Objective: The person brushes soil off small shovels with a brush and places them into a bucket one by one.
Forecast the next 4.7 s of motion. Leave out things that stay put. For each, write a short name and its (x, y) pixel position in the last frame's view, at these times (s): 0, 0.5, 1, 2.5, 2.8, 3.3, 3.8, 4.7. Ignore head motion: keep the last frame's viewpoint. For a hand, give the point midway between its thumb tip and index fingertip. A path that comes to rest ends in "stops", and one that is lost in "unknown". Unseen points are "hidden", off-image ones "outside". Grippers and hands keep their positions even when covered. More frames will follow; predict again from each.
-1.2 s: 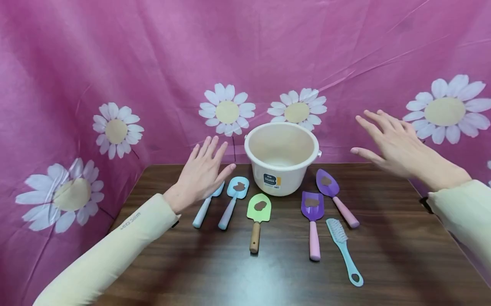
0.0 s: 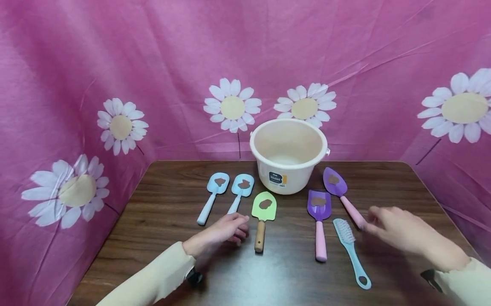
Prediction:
green shovel with wooden handle: (262, 218) (262, 218) (263, 218) (261, 217) (260, 217) (260, 217) (259, 219) (239, 190)
light blue cleaning brush: (351, 249) (351, 249) (351, 249) (349, 246) (346, 240) (351, 232) (348, 224) (345, 210)
left hand: (252, 223) (265, 234) (268, 236) (270, 233) (268, 229) (270, 228) (270, 234) (251, 208)
right hand: (372, 227) (370, 259) (367, 267) (367, 266) (368, 257) (372, 246) (371, 240) (364, 223)

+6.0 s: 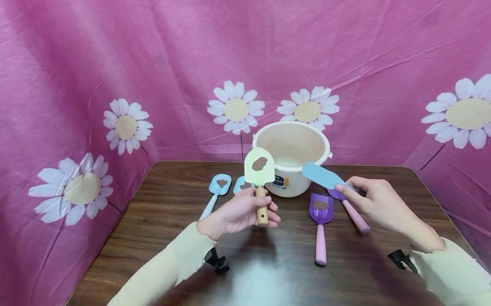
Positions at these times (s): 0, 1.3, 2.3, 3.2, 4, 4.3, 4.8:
green shovel with wooden handle: (260, 181) (275, 215) (280, 232) (278, 236) (278, 236) stops
light blue cleaning brush: (338, 183) (304, 209) (305, 214) (310, 198) (301, 228) (304, 219) (308, 205)
left hand: (276, 200) (294, 240) (295, 256) (293, 262) stops
right hand: (348, 193) (319, 219) (319, 224) (321, 211) (314, 237) (318, 227) (320, 215)

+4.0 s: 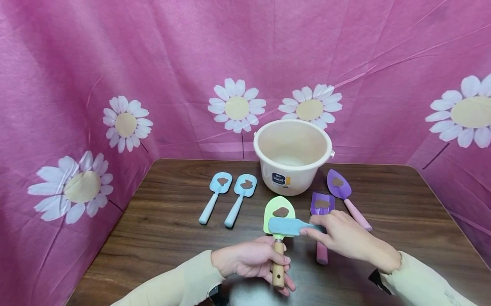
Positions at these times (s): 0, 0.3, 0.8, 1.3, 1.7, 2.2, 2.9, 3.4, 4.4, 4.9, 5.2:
light blue cleaning brush: (302, 228) (305, 218) (310, 204) (304, 218) (301, 227) (304, 218) (307, 202) (297, 227) (304, 203) (297, 235) (297, 234)
right hand: (316, 237) (320, 227) (322, 215) (317, 227) (314, 236) (318, 226) (321, 213) (310, 236) (317, 214) (312, 244) (312, 242)

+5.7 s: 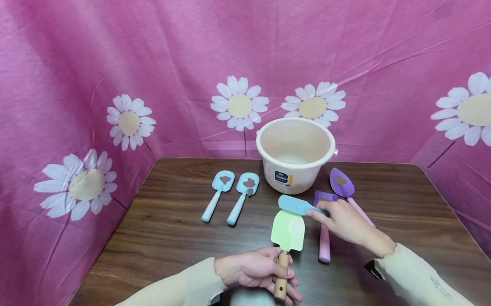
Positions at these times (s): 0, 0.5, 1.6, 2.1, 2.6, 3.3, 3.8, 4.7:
green shovel with wooden handle: (285, 247) (277, 238) (281, 242) (282, 243) (280, 241) (282, 240) (280, 239) (283, 244)
light blue cleaning brush: (309, 209) (294, 225) (296, 235) (300, 227) (305, 210) (302, 220) (306, 210) (306, 214)
left hand: (300, 272) (293, 261) (296, 264) (297, 267) (296, 263) (296, 263) (295, 262) (298, 267)
right hand: (321, 219) (306, 233) (310, 242) (314, 236) (317, 221) (315, 229) (318, 223) (318, 224)

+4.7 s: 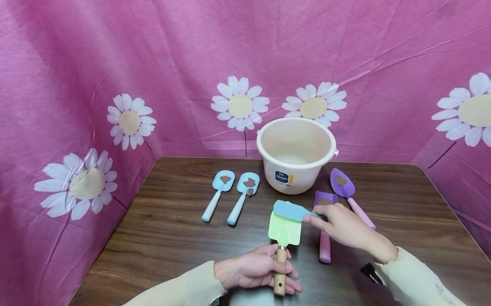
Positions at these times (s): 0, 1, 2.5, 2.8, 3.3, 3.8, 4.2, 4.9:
green shovel with wooden handle: (283, 244) (282, 242) (281, 243) (281, 243) (277, 239) (275, 235) (276, 235) (279, 236)
light blue cleaning brush: (306, 214) (301, 233) (298, 232) (305, 213) (315, 197) (322, 192) (326, 191) (317, 197)
left hand: (298, 267) (298, 266) (297, 267) (296, 269) (292, 263) (285, 254) (286, 250) (291, 257)
right hand: (318, 224) (314, 244) (311, 241) (315, 224) (324, 209) (333, 204) (338, 204) (328, 210)

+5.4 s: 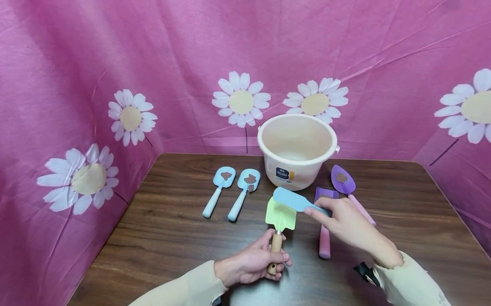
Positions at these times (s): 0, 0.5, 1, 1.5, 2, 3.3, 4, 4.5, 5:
light blue cleaning brush: (305, 205) (293, 219) (293, 222) (298, 216) (310, 199) (307, 217) (316, 195) (298, 219) (294, 225)
right hand: (317, 217) (301, 227) (301, 231) (305, 225) (320, 210) (318, 227) (325, 206) (309, 228) (305, 235)

